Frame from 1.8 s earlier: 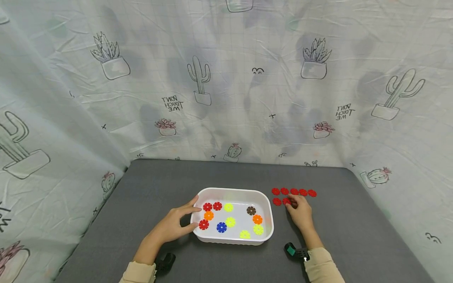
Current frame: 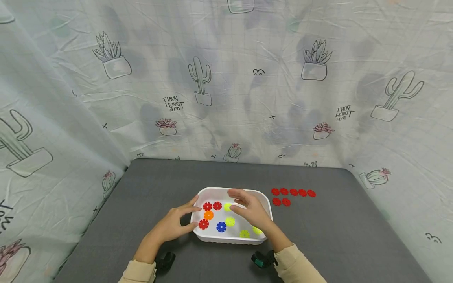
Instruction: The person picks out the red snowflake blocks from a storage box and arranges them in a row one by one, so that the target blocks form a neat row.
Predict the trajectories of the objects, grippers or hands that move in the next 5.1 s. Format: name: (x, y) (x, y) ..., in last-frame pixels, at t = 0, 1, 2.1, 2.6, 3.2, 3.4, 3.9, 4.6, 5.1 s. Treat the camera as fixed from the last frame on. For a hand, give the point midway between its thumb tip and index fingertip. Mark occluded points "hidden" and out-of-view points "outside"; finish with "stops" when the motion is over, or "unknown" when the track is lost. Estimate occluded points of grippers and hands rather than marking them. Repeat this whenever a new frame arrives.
red snowflake block: (203, 224) (203, 224) (205, 226) (207, 222) (209, 216) (212, 214) (235, 206) (277, 194) (295, 194)
right hand: (227, 200) (200, 221) (201, 228) (202, 226) (206, 217) (209, 214) (233, 207) (277, 194) (295, 195)

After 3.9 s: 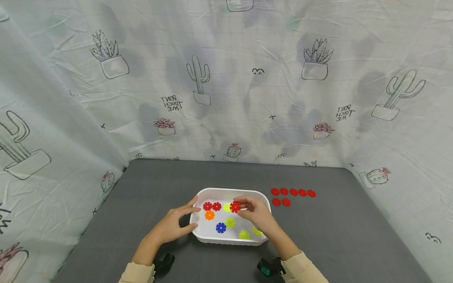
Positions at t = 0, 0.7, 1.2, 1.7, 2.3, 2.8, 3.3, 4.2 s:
red snowflake block: (235, 207) (277, 194) (295, 195) (297, 198) (297, 201) stops
right hand: (233, 208) (277, 195) (295, 196) (297, 199) (296, 201) (298, 201) (294, 196) (236, 195)

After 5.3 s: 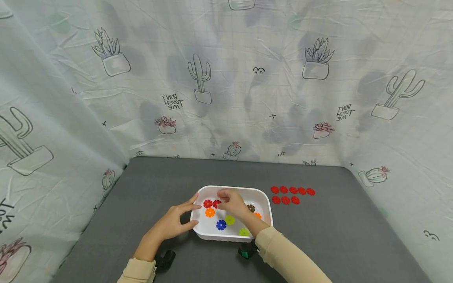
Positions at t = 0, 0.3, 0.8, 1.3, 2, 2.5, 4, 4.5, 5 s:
red snowflake block: (217, 204) (217, 204) (219, 206) (219, 207) (221, 205) (220, 203) (285, 195) (304, 197) (306, 200)
right hand: (214, 201) (214, 204) (213, 206) (213, 210) (216, 207) (218, 204) (286, 195) (304, 197) (307, 199)

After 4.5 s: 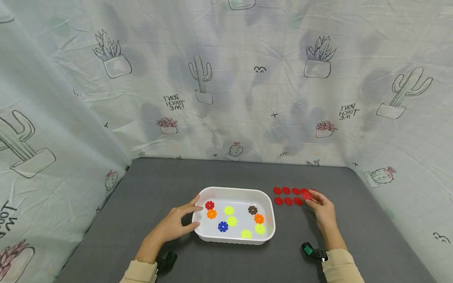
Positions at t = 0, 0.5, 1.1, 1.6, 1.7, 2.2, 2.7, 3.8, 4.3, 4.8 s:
right hand: (307, 197) (310, 199) (309, 200) (310, 201) (311, 201) (308, 197) (285, 190) (224, 192) (208, 196) (207, 201)

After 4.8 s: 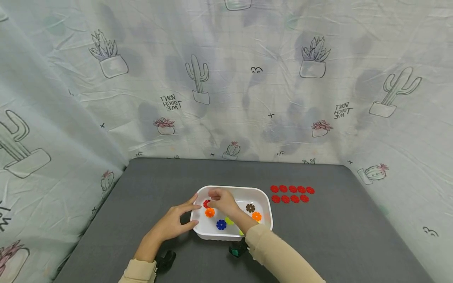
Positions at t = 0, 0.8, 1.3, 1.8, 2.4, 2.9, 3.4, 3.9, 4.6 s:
red snowflake block: (207, 204) (208, 204) (208, 205) (208, 205) (208, 208) (209, 206) (211, 204) (211, 201) (230, 198)
right hand: (204, 200) (205, 203) (205, 205) (205, 205) (204, 209) (205, 208) (206, 206) (208, 201) (229, 198)

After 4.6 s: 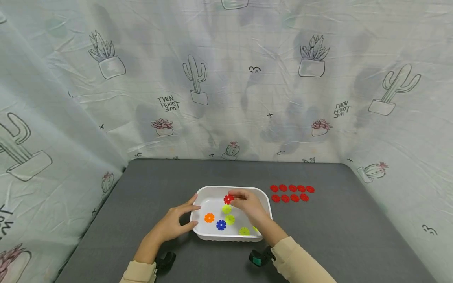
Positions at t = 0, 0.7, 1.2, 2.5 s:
red snowflake block: (229, 199) (266, 195) (292, 196) (315, 198)
right hand: (228, 199) (267, 196) (294, 197) (317, 199)

